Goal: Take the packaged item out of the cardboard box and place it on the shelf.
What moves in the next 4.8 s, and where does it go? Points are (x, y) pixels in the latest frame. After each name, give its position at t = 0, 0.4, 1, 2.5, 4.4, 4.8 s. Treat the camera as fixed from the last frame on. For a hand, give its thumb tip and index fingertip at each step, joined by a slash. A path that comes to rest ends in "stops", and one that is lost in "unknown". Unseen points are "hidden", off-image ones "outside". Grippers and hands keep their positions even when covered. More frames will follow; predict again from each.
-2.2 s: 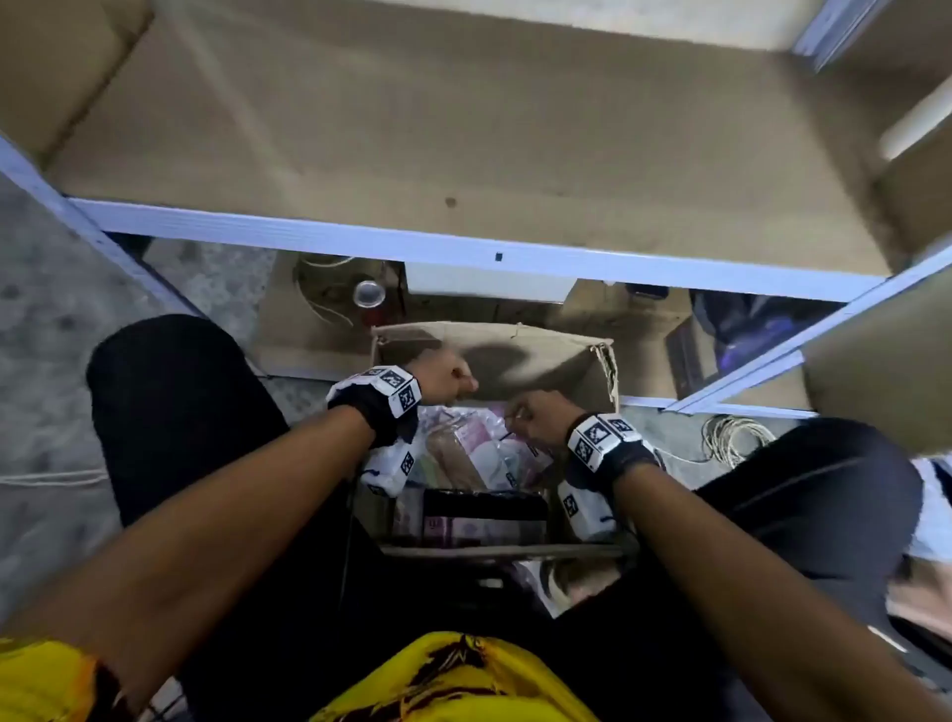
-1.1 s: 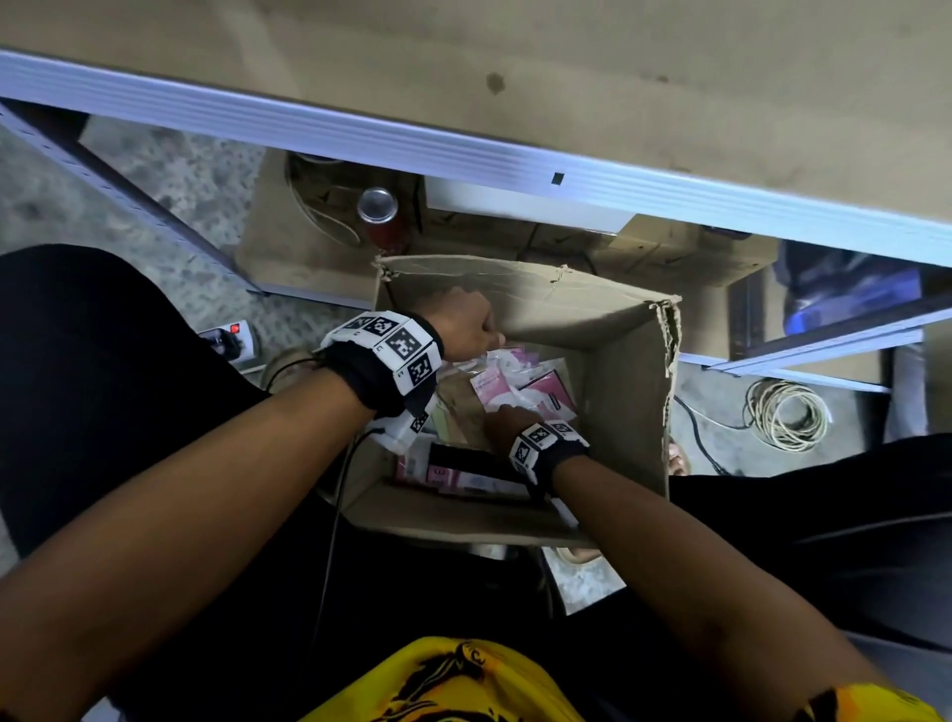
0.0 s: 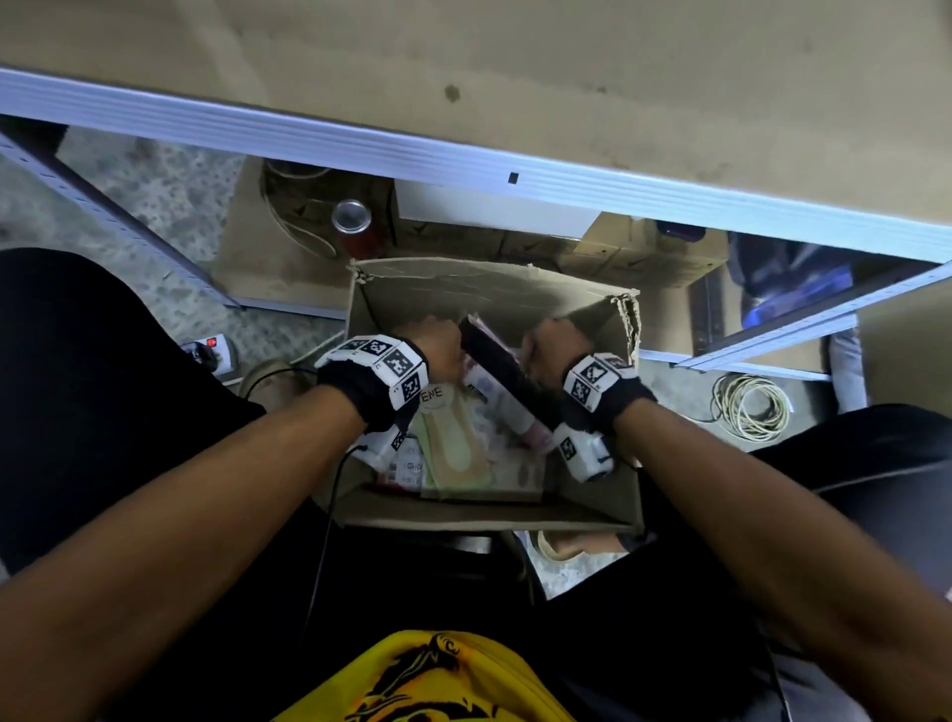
black and pink packet bunch: (506, 384) (511, 336) (519, 330) (541, 337) outside outside
yellow-green sock packet bunch: (451, 439) (451, 439) (501, 424) (519, 503) hidden outside
left hand: (465, 366)/(448, 367) (464, 410)/(475, 408) (441, 380)/(438, 378) (470, 376)/(475, 381) unknown
right hand: (530, 359)/(524, 364) (556, 312)/(545, 313) (562, 302)/(550, 306) (571, 307)/(573, 310) outside outside

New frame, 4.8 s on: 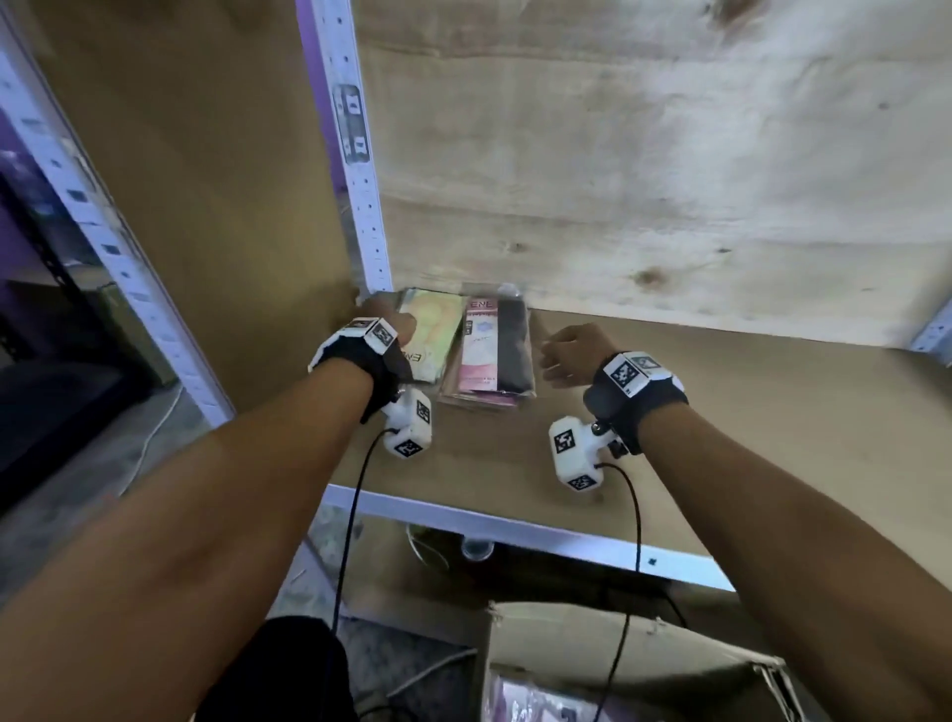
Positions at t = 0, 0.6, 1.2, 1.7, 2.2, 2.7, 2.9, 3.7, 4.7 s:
left hand: (408, 319)/(396, 316) (602, 540)/(600, 552) (586, 719)/outside outside outside outside outside outside outside
right hand: (541, 349)/(541, 358) (694, 578)/(688, 579) outside outside outside outside outside outside outside

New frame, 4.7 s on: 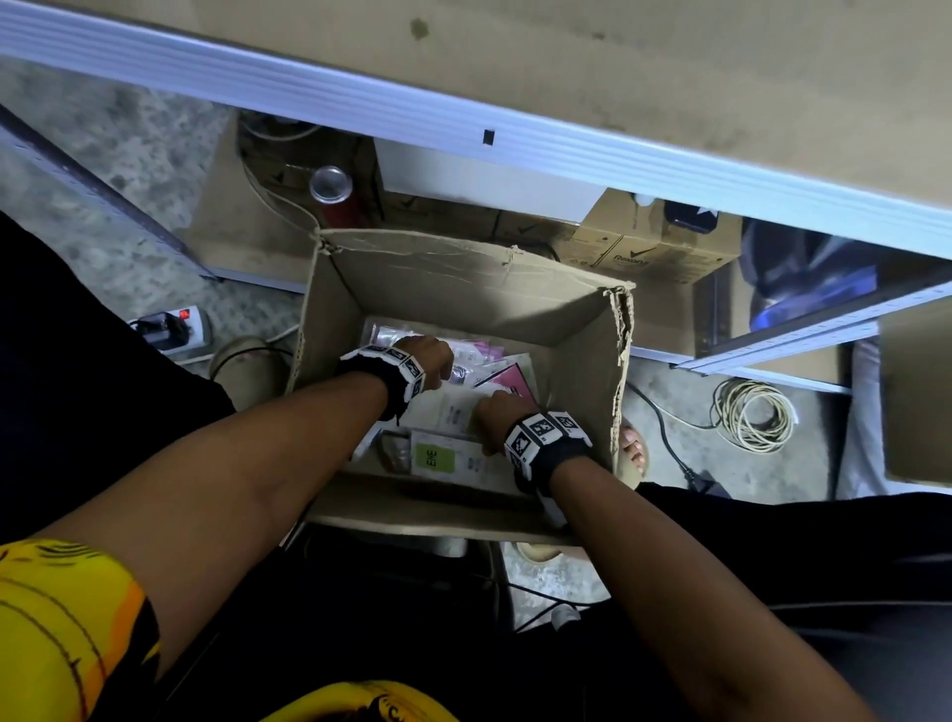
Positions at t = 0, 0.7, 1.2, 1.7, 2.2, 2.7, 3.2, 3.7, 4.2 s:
white green-label packet bunch with blue ovals: (464, 462) (501, 372) (687, 129) outside outside outside outside outside outside
white green-label packet bunch with pink ovals: (443, 411) (417, 305) outside outside outside outside outside outside outside
left hand: (433, 384)/(444, 373) (429, 272)/(444, 294) outside outside outside outside outside outside (453, 308)/(441, 311)
right hand: (488, 442)/(485, 417) (534, 344)/(527, 319) (774, 50)/(765, 17) outside outside outside outside outside (539, 334)/(543, 343)

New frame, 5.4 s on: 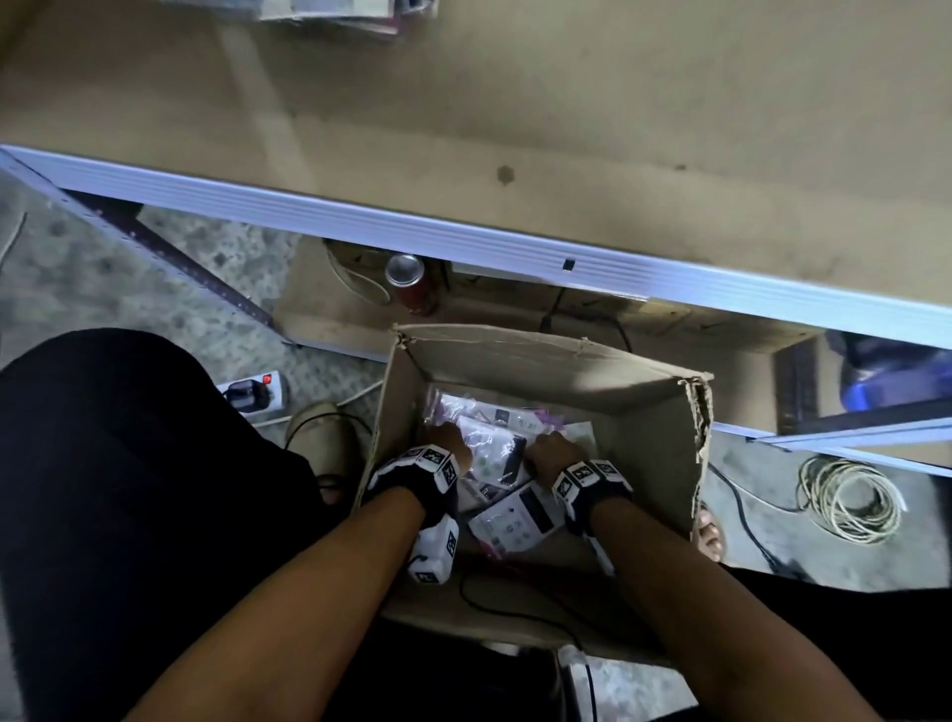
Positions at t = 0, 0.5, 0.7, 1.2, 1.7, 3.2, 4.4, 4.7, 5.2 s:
white, pink and purple packet bunch: (521, 515) (517, 470) (514, 473) (502, 506) (492, 523) (525, 541) (535, 516) (548, 519) (661, 491)
white and pink packet bunch: (491, 451) (490, 449) (489, 448) (488, 446) (483, 453) (523, 472) (516, 438) (514, 413) (519, 249)
left hand: (461, 448)/(453, 446) (459, 438)/(452, 450) (462, 435)/(451, 447) (457, 445)/(446, 438) (467, 434)/(438, 431) (493, 432)/(491, 437) (494, 403)/(503, 417) (495, 363)/(507, 381) (494, 99)/(495, 126)
right hand: (537, 457)/(533, 458) (552, 437)/(545, 423) (549, 436)/(542, 420) (526, 479)/(527, 476) (503, 496)/(507, 485) (548, 510)/(542, 505) (577, 473)/(560, 475) (609, 454)/(579, 454) (809, 347)/(758, 301)

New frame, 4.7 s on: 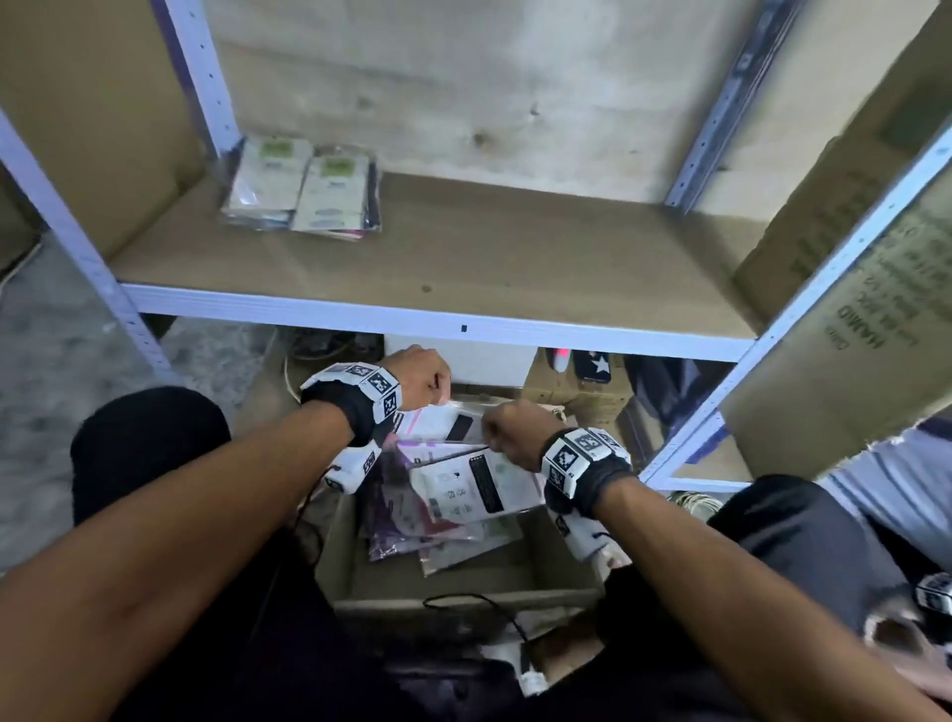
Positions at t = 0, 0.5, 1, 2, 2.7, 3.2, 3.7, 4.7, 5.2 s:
white, pink and purple packet bunch: (479, 485) (513, 364) (466, 247) (345, 182) (331, 229) stops
white and pink packet bunch: (446, 426) (442, 279) (359, 152) (261, 169) (258, 161) (256, 174) (256, 174) hidden hidden
left hand: (430, 393)/(439, 404) (429, 232)/(430, 239) (297, 146)/(304, 141) (210, 157)/(207, 171) (258, 147)/(243, 150) (371, 251)/(360, 255) (427, 417)/(431, 429) (407, 495)/(402, 500) unknown
right hand: (509, 438)/(491, 443) (548, 303)/(530, 294) (521, 236)/(524, 228) (369, 176)/(376, 188) (373, 175)/(375, 180) (453, 284)/(456, 285) (488, 445)/(492, 450) (449, 491)/(448, 482) unknown

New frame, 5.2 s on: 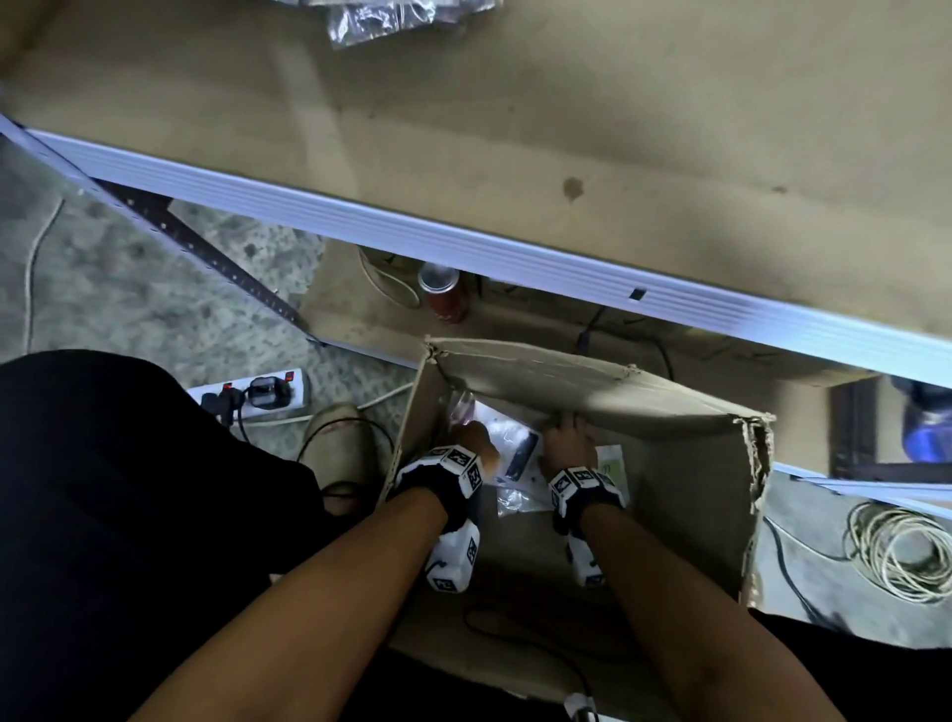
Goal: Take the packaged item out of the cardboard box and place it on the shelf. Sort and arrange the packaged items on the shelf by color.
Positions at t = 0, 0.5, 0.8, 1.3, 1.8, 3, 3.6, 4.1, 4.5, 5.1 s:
white and magenta packet bunch: (532, 471) (532, 471) (532, 471) (532, 471) (532, 471) (528, 485) (512, 565) (503, 562) (508, 553) (536, 548)
white and purple packet bunch: (509, 450) (529, 475) (546, 517) (538, 557) (538, 558) (550, 546) (523, 471) (495, 459) (515, 468) (600, 493)

